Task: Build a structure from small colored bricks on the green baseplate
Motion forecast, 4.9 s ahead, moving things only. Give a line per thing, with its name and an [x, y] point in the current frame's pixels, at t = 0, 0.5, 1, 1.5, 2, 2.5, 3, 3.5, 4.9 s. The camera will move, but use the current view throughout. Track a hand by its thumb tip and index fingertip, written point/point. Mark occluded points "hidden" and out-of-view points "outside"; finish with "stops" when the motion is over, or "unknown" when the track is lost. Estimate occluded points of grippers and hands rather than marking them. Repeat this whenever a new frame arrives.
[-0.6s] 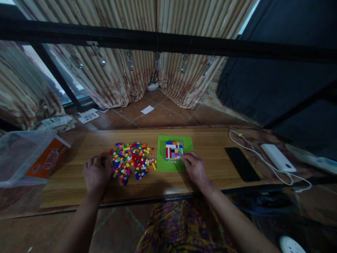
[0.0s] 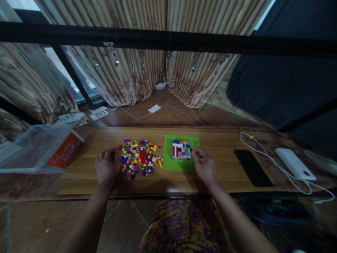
blue brick: [144, 173] [144, 173] [144, 173] [144, 174] [162, 171] [186, 157] [186, 158] [185, 157] hidden
right hand: [194, 153]/[191, 150] [176, 148]/[175, 143] [159, 169]/[156, 166] [142, 176]/[141, 174] [163, 174]/[159, 170] [189, 159]/[185, 160] [187, 159]/[184, 160] [187, 160]/[184, 159] [172, 145]/[173, 144]

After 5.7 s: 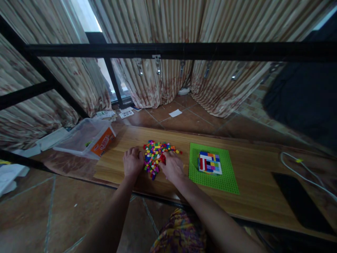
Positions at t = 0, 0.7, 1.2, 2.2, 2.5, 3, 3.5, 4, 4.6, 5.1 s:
red brick: [163, 159] [165, 161] [169, 158] [210, 160] stops
right hand: [161, 162]/[162, 158] [166, 164]/[164, 160] [169, 158]/[166, 154] [216, 162]/[211, 161] [214, 161]/[209, 161] [214, 161]/[209, 162] [214, 162]/[210, 162] [212, 162]/[210, 162] [213, 163]/[210, 162] [199, 176]/[195, 174]

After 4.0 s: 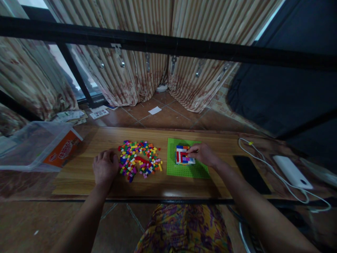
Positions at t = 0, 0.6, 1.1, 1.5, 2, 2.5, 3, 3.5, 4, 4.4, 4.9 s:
long red brick: [141, 159] [141, 159] [141, 159] [141, 159] [141, 159] [142, 159] [188, 150] [191, 148] [189, 148] stops
right hand: [187, 156]/[186, 156] [187, 157]/[185, 156] [175, 170]/[172, 170] [148, 163]/[145, 164] [145, 162]/[142, 162] [142, 162]/[138, 162] [192, 153]/[190, 151] [196, 149]/[192, 148] [193, 150]/[189, 149] [192, 147]/[186, 146] [193, 152]/[188, 152]

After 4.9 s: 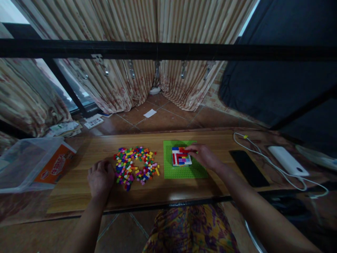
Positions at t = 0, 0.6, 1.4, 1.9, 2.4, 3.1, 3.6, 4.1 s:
long red brick: [184, 150] [184, 153] [182, 154] [179, 155] [178, 155] [176, 156] [177, 155] [181, 154]
right hand: [189, 153]/[184, 153] [189, 154]/[184, 154] [186, 153]/[181, 153] [178, 156]/[177, 158] [178, 155]/[176, 157] [174, 156]/[173, 157] [174, 157]/[173, 155] [186, 150]/[187, 147]

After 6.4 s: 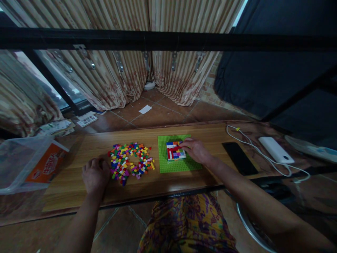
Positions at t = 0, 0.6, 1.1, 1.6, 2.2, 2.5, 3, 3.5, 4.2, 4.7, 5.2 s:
left hand: [105, 162]/[104, 160] [137, 147]/[134, 141] [176, 152]/[177, 147] [176, 150]/[178, 148] [174, 150]/[177, 151] [174, 151]/[177, 148] [162, 189]/[165, 178] [159, 181]/[159, 185] [158, 178]/[158, 182] [157, 178]/[157, 179] [150, 167]/[150, 161]
right hand: [182, 147]/[178, 149] [181, 147]/[178, 151] [182, 147]/[180, 153] [181, 147]/[180, 152] [180, 150]/[178, 149] [185, 147]/[182, 143] [205, 167]/[200, 165] [202, 167]/[199, 164] [201, 164]/[199, 161] [202, 161]/[198, 160] [201, 146]/[198, 146]

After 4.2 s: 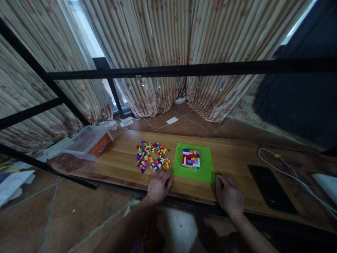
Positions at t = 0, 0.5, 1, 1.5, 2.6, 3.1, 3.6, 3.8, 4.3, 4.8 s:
yellow brick: [167, 166] [167, 166] [169, 163] [182, 156] [196, 157] stops
left hand: [171, 179]/[170, 182] [169, 178]/[169, 179] [166, 166]/[167, 162] [178, 157]/[181, 158] [183, 151]/[185, 149] [192, 153]/[185, 146] [192, 154]/[186, 148] [193, 154]/[186, 148] [177, 147]/[176, 144] [147, 147]/[149, 146]
right hand: [218, 180]/[217, 177] [220, 178]/[216, 176] [217, 158]/[215, 158] [210, 146]/[208, 146] [200, 157]/[198, 159] [198, 156]/[198, 157] [197, 154]/[198, 155] [198, 154]/[198, 156] [200, 155]/[201, 157] [201, 154]/[201, 157]

